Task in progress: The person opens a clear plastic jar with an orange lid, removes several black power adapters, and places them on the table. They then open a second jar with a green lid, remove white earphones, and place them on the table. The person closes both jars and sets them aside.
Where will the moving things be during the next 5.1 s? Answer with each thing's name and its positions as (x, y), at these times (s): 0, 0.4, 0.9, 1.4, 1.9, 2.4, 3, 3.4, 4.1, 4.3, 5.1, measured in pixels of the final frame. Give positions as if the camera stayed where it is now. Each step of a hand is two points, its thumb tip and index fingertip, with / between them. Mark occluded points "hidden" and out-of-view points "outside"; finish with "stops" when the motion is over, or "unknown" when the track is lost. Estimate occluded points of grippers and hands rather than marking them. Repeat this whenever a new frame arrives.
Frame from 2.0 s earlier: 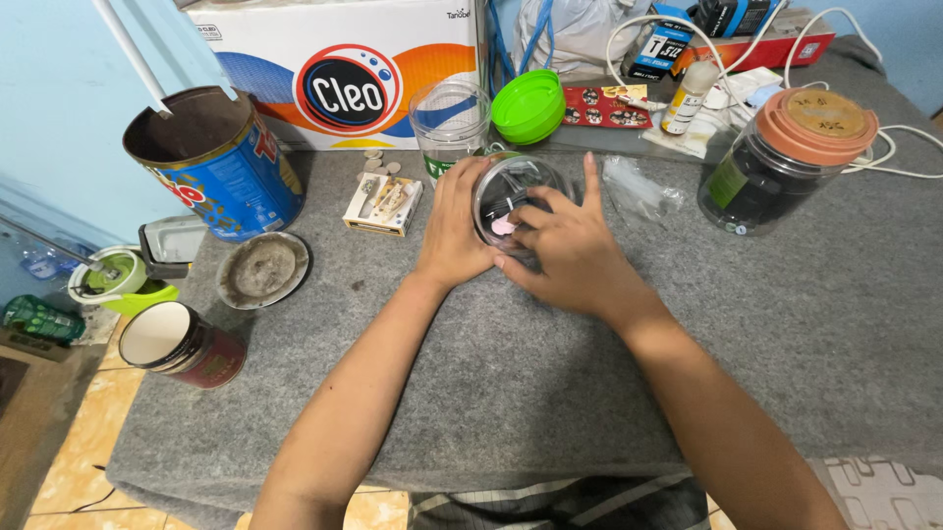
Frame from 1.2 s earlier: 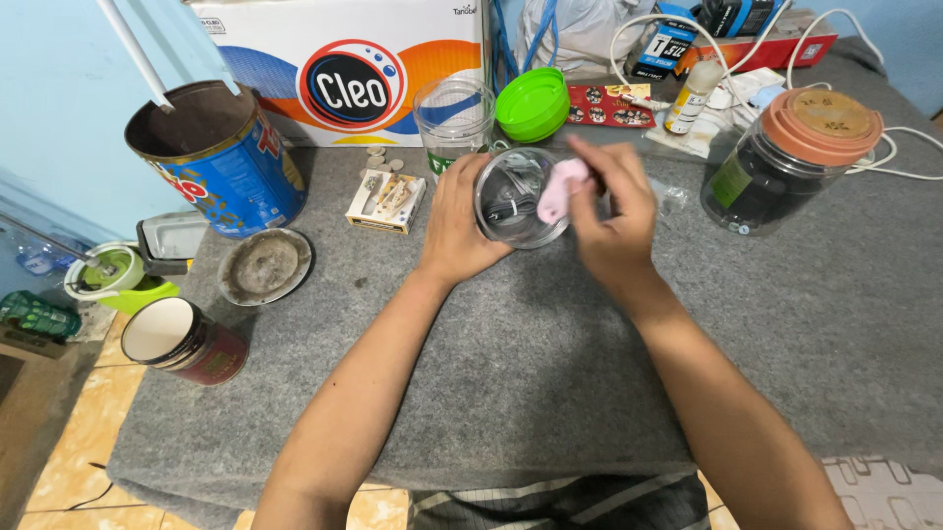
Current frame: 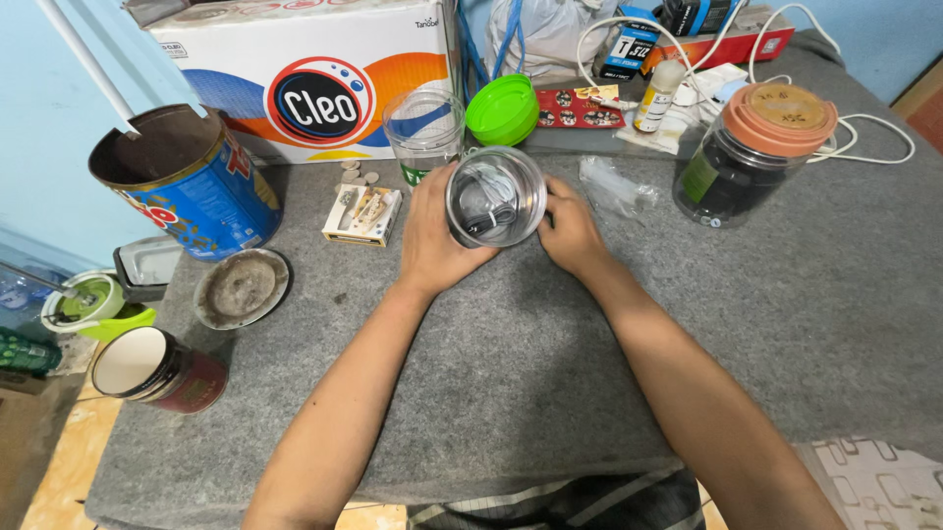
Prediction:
clear plastic jar with orange label: (495, 197) (496, 207) (510, 211) (512, 210) (510, 209) (497, 209) (489, 191) (497, 202) stops
coiled black cable: (489, 219) (489, 219) hidden hidden hidden (532, 207) (562, 182) hidden hidden hidden hidden
left hand: (501, 242)/(456, 165) (502, 242)/(460, 166) (488, 249)/(485, 179) (494, 248)/(490, 182) (487, 241)/(488, 181) (501, 244)/(466, 167) (505, 238)/(453, 162) (499, 245)/(461, 167) (497, 249)/(459, 168) (494, 246)/(458, 167) (505, 254)/(449, 158)
right hand: (534, 214)/(521, 195) (541, 211)/(538, 197) (489, 244)/(492, 233) (495, 256)/(501, 257) (487, 250)/(499, 246) (524, 204)/(515, 180) (544, 181)/(548, 169) (517, 195)/(523, 171) (521, 208)/(528, 180) (530, 205)/(531, 174) (493, 259)/(527, 174)

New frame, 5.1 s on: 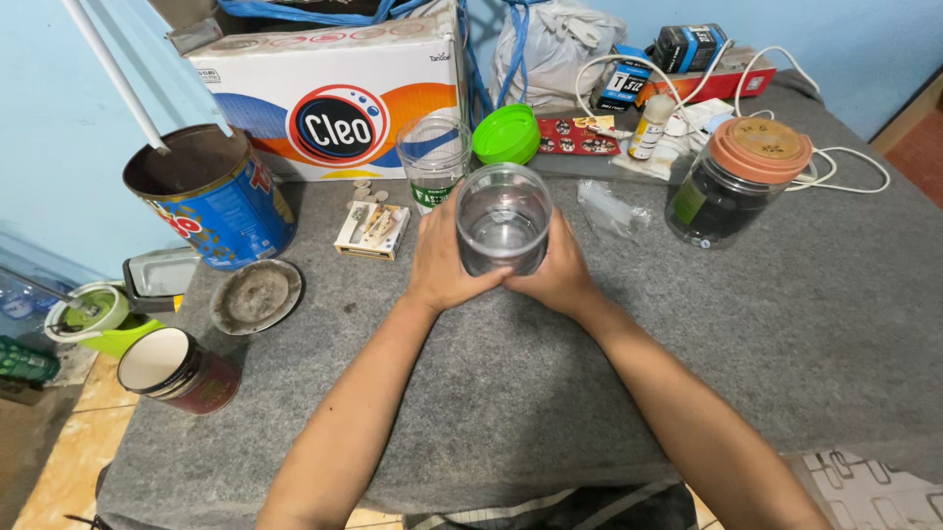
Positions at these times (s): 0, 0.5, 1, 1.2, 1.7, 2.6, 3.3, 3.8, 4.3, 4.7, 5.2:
clear plastic jar with orange label: (502, 222) (623, 167) (646, 154) (650, 153) (670, 145) (660, 149) (635, 167) (617, 171) stops
clear plastic wrapper: (613, 209) hidden hidden hidden hidden (577, 222) (568, 208) (555, 209) (569, 212) stops
left hand: (511, 270)/(460, 181) (512, 250)/(498, 194) (554, 233)/(552, 211) (550, 235)/(541, 220) (576, 225)/(601, 191) (547, 219)/(574, 206) (529, 208)/(549, 169) (566, 246)/(561, 224) (573, 248)/(570, 204) (567, 247)/(582, 203) (726, 245)/(689, 170)
right hand: (499, 275)/(532, 196) (577, 207)/(643, 165) (602, 198)/(662, 154) (605, 199)/(665, 154) (623, 193)/(670, 152) (612, 197)/(671, 153) (598, 213)/(661, 164) (593, 219)/(665, 168) (597, 224)/(670, 174) (696, 204)/(719, 203) (796, 198)/(793, 186)

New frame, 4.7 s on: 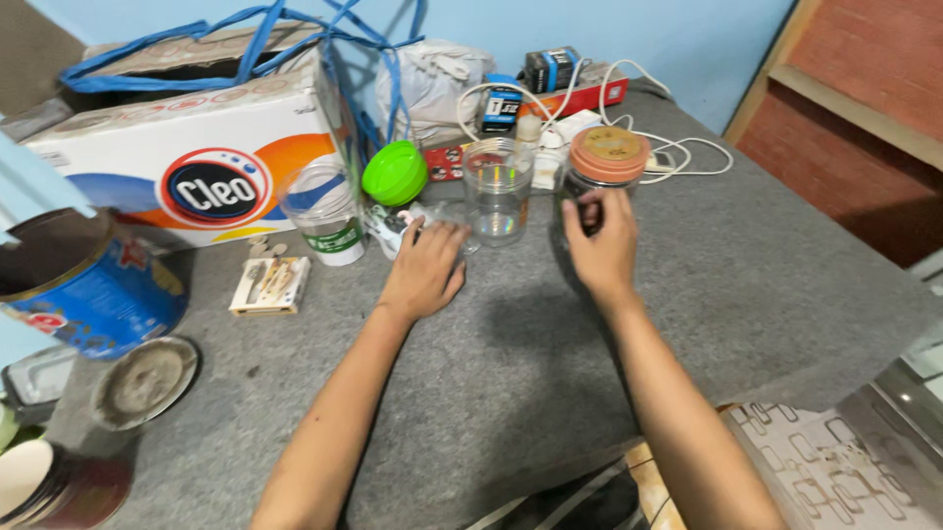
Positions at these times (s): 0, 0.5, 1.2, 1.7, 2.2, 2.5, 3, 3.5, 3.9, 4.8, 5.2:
orange jar lid: (610, 152) (619, 155) (598, 163) (621, 164) (615, 175) (617, 176) (653, 164) (665, 195) (680, 204) (693, 198) (692, 200)
left hand: (463, 268)/(467, 225) (603, 241)/(557, 180) (606, 232)/(550, 172) (604, 235)/(562, 172) (616, 227)/(573, 166) (616, 231)/(575, 166) (618, 237)/(569, 166) (615, 238)/(566, 168) (615, 241)/(566, 168) (612, 239)/(564, 169) (604, 231)/(562, 170)
right hand: (569, 209)/(589, 205) (653, 190)/(652, 179) (617, 202)/(624, 177) (593, 210)/(668, 155) (585, 219)/(657, 159) (594, 220)/(667, 153) (645, 201)/(696, 156) (705, 190)/(645, 199) (698, 209)/(653, 214) (684, 189)/(668, 185) (610, 214)/(611, 201)

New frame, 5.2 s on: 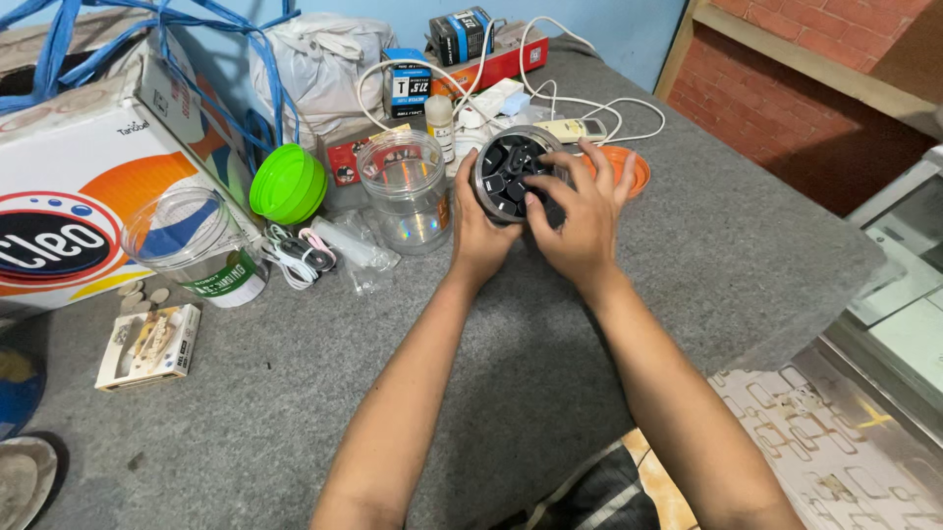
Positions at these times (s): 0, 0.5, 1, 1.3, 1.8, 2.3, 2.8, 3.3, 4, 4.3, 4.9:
black power adapter: hidden hidden hidden hidden hidden hidden hidden (535, 183) (539, 207) (544, 195) (539, 194)
right hand: (530, 200)/(528, 184) (526, 207)/(510, 192) (521, 214)/(514, 205) (521, 214)/(510, 204) (511, 214)/(510, 188) (493, 228)/(515, 194) (489, 227)/(518, 191) (514, 211)/(517, 194) (519, 213)/(526, 191) (544, 198)/(542, 175) (530, 207)/(529, 178)

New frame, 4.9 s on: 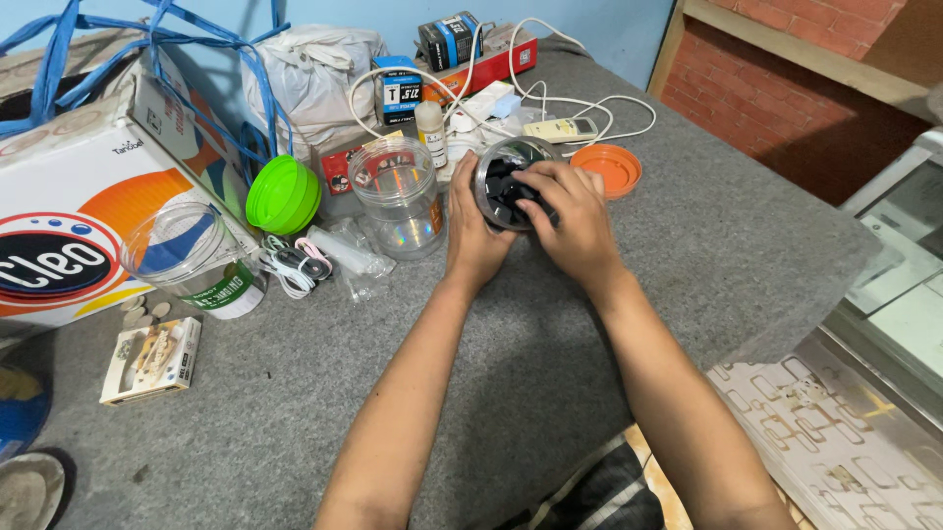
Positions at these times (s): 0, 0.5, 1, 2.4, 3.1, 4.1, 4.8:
clear plastic jar with green label: (517, 184) (502, 172) (503, 170) (511, 185) (512, 183) (501, 177) (504, 177)
black power adapter: (528, 193) (601, 138) (560, 194) hidden (568, 180) stops
black power adapter: hidden hidden hidden hidden (508, 178) (517, 176) (583, 142)
right hand: (520, 206)/(517, 177) (615, 150)/(627, 143) (551, 205)/(567, 181) (521, 204)/(523, 187) (471, 235)/(496, 201) (517, 194)/(542, 188) (581, 158)/(609, 143)

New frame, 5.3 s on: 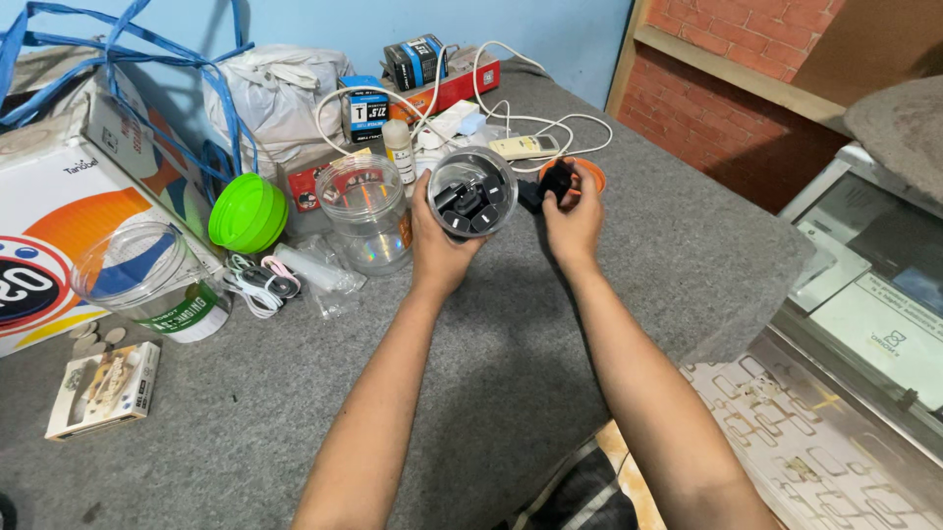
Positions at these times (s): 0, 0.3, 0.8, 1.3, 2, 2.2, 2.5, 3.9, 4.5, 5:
clear plastic jar with green label: (471, 193) (473, 194) (475, 193) (475, 195) (482, 206) (486, 210) (499, 209) (471, 198) (470, 199) (482, 210)
black power adapter: (557, 180) (559, 175) (540, 180) (533, 185) hidden hidden hidden (535, 184) stops
black power adapter: hidden hidden hidden hidden hidden (506, 217) (512, 217) (537, 201) (525, 214) (532, 220)
left hand: (493, 233)/(422, 170) (493, 232)/(422, 171) (492, 234)/(424, 168) (492, 236)/(424, 170) (483, 234)/(436, 174) (483, 233)/(443, 177) (474, 242)/(471, 181) (488, 231)/(418, 173) (489, 231)/(420, 173) (480, 237)/(439, 176)
right hand: (549, 196)/(573, 167) (553, 179)/(571, 165) (533, 194)/(547, 165) (535, 206)/(542, 180) (503, 222)/(497, 190) (509, 225)/(506, 185) (520, 234)/(520, 194) (521, 209)/(538, 185) (515, 228)/(535, 217) (524, 229)/(536, 228)

